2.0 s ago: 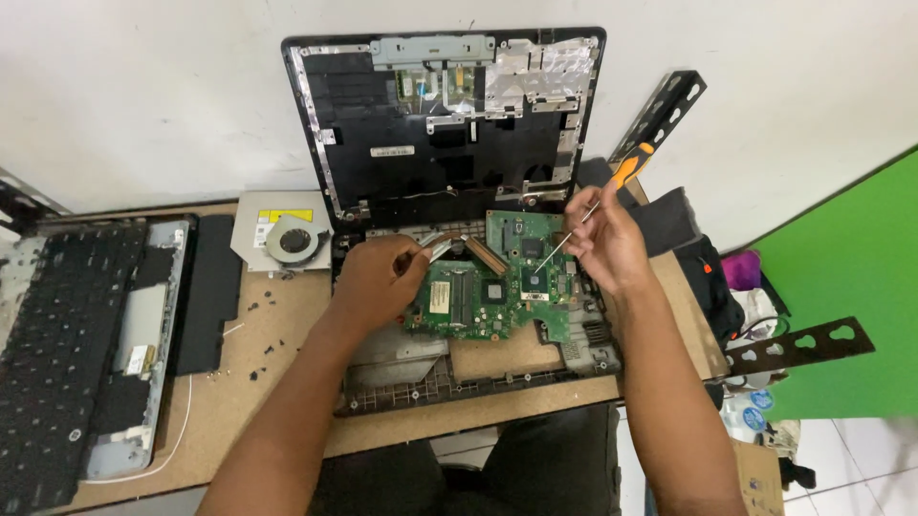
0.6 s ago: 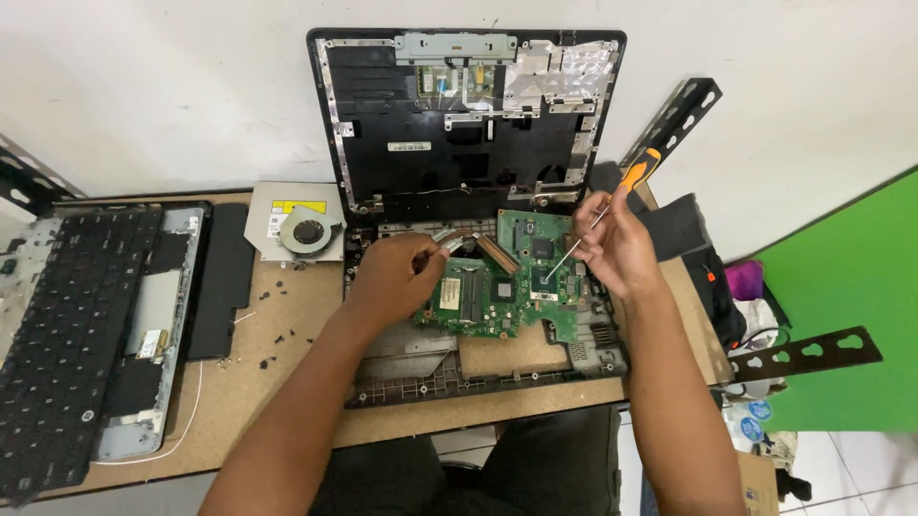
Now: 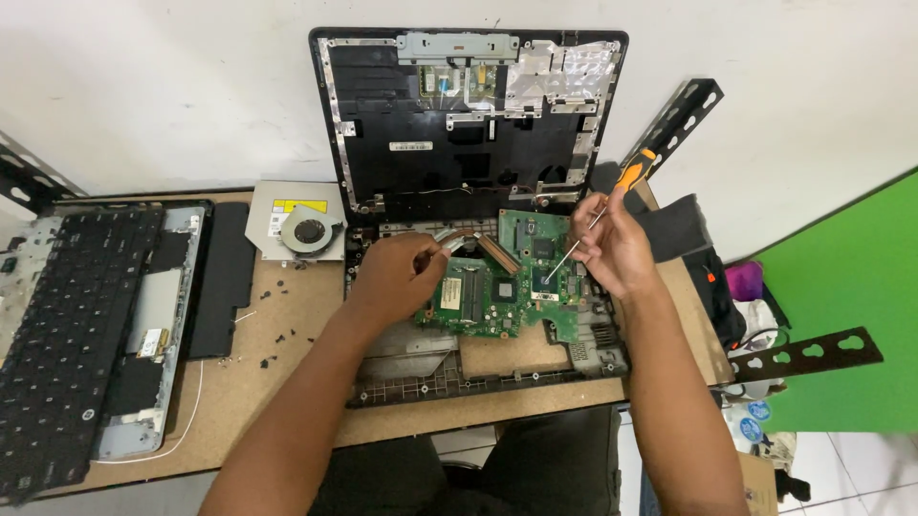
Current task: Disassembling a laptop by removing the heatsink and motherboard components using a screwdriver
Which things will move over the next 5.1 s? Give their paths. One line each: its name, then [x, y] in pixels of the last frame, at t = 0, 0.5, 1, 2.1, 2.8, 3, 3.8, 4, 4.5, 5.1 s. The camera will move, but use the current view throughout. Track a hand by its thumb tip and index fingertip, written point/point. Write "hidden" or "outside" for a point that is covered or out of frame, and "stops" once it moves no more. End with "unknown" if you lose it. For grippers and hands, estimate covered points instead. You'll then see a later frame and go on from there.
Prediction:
right hand: [627, 188]/[580, 211] [634, 186]/[584, 210] [634, 185]/[584, 210] [636, 185]/[588, 208] [636, 183]/[587, 207] [633, 186]/[584, 211] [636, 186]/[586, 211] [632, 186]/[581, 212] [645, 184]/[594, 205] [636, 186]/[586, 210]

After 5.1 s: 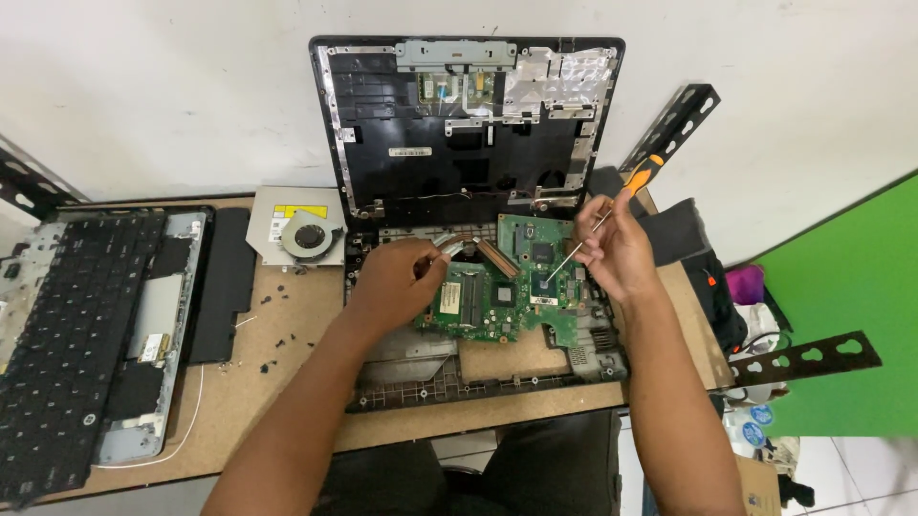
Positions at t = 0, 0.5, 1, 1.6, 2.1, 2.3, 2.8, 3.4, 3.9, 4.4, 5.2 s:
orange-handled screwdriver: [615, 208] [614, 209] [615, 207] [617, 208] [617, 208] [616, 207] [624, 208] [623, 208] [626, 208] [626, 209] [635, 210]
right hand: [634, 190]/[584, 214] [634, 190]/[583, 215] [636, 190]/[583, 215] [643, 189]/[585, 213] [643, 189]/[583, 212] [645, 187]/[584, 211] [652, 189]/[593, 207] [647, 187]/[592, 207] [646, 185]/[598, 208] [648, 184]/[599, 207] [657, 183]/[615, 214]

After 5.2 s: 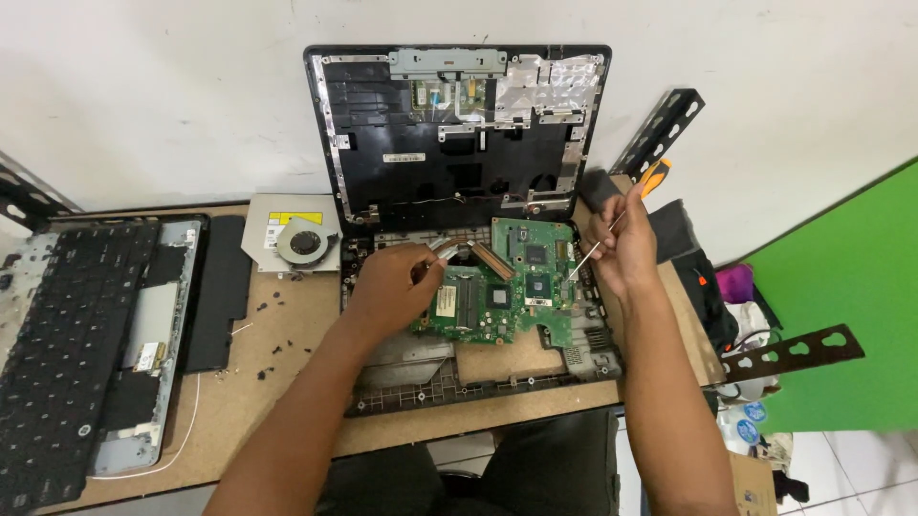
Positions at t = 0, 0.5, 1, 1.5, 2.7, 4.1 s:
orange-handled screwdriver: [625, 211] [614, 216] [608, 217] [602, 219] [604, 219] [520, 255]
right hand: [646, 185]/[605, 216] [636, 186]/[604, 230] [626, 189]/[597, 234] [620, 193]/[593, 239] [623, 192]/[595, 240] [502, 262]/[510, 270]

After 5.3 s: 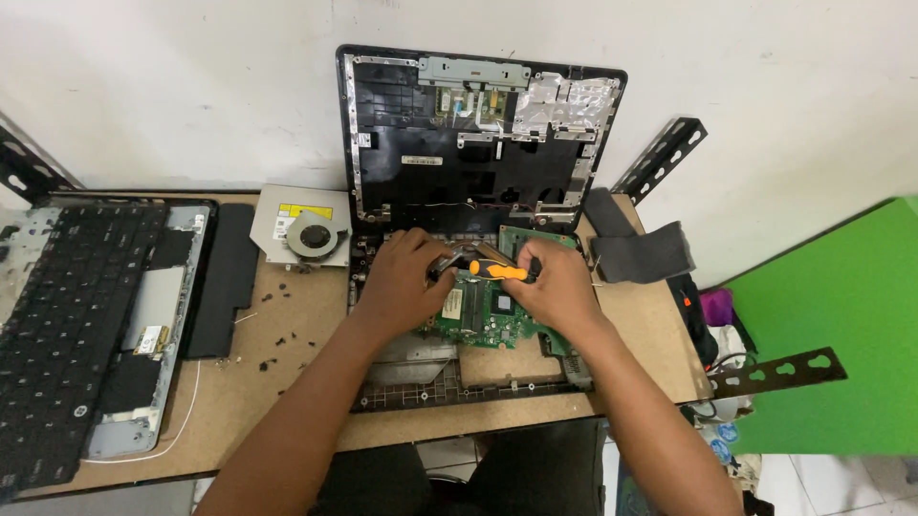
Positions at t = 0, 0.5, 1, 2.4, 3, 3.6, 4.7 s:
orange-handled screwdriver: [516, 274] [514, 275] [510, 272] [529, 273] [538, 273] [630, 254] [579, 285]
copper heat-pipe heatsink: [462, 249] [460, 249] [461, 248] [440, 235] [417, 231] [426, 234] [412, 237]
left hand: [451, 267]/[450, 259] [451, 267]/[453, 255] [451, 267]/[453, 254] [428, 255]/[423, 221] [409, 255]/[401, 228] [427, 253]/[420, 229] [468, 348]/[486, 269]
right hand: [509, 275]/[527, 272] [508, 280]/[524, 277] [503, 281]/[519, 272] [509, 255]/[533, 270] [529, 275]/[534, 265] [635, 223]/[595, 246] [548, 269]/[560, 294]

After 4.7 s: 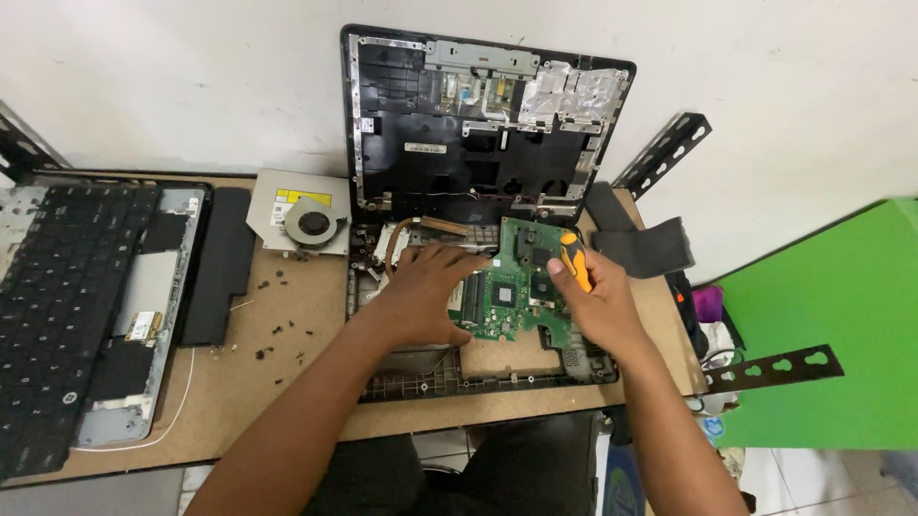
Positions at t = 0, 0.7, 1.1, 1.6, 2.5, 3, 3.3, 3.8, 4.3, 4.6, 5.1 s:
orange-handled screwdriver: [582, 280] [609, 282] [615, 283] [620, 281] [620, 282] [609, 288] [604, 289] [592, 292] stops
left hand: [469, 340]/[488, 261] [469, 338]/[486, 265] [468, 337]/[482, 270] [468, 344]/[476, 284] [468, 343]/[483, 269] stops
right hand: [552, 262]/[563, 287] [649, 247]/[602, 266] [657, 248]/[609, 261] [663, 247]/[615, 261] [666, 253]/[613, 262] [653, 256]/[593, 269] [647, 257]/[587, 274] [633, 264]/[575, 282] [628, 264]/[572, 280] [626, 268]/[570, 282] [599, 279]/[554, 283]

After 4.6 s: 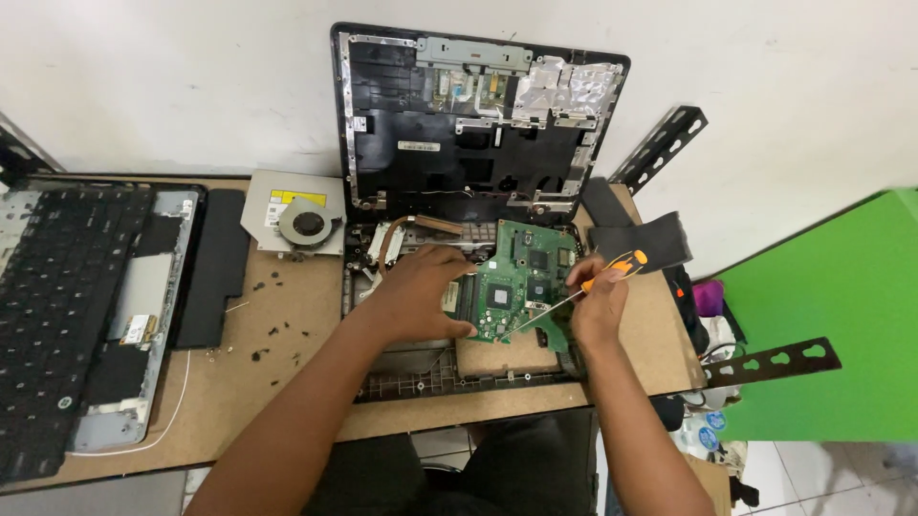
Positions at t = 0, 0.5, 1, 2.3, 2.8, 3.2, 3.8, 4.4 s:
orange-handled screwdriver: [582, 290] [584, 289] [578, 291] [571, 310] [613, 301] [621, 304] [614, 313] [614, 314]
right hand: [622, 266]/[567, 280] [594, 277]/[550, 282] [577, 281]/[546, 293] [551, 305]/[566, 309] [612, 289]/[615, 311] [627, 295]/[619, 301] [615, 304]/[604, 308] [614, 304]/[603, 311]

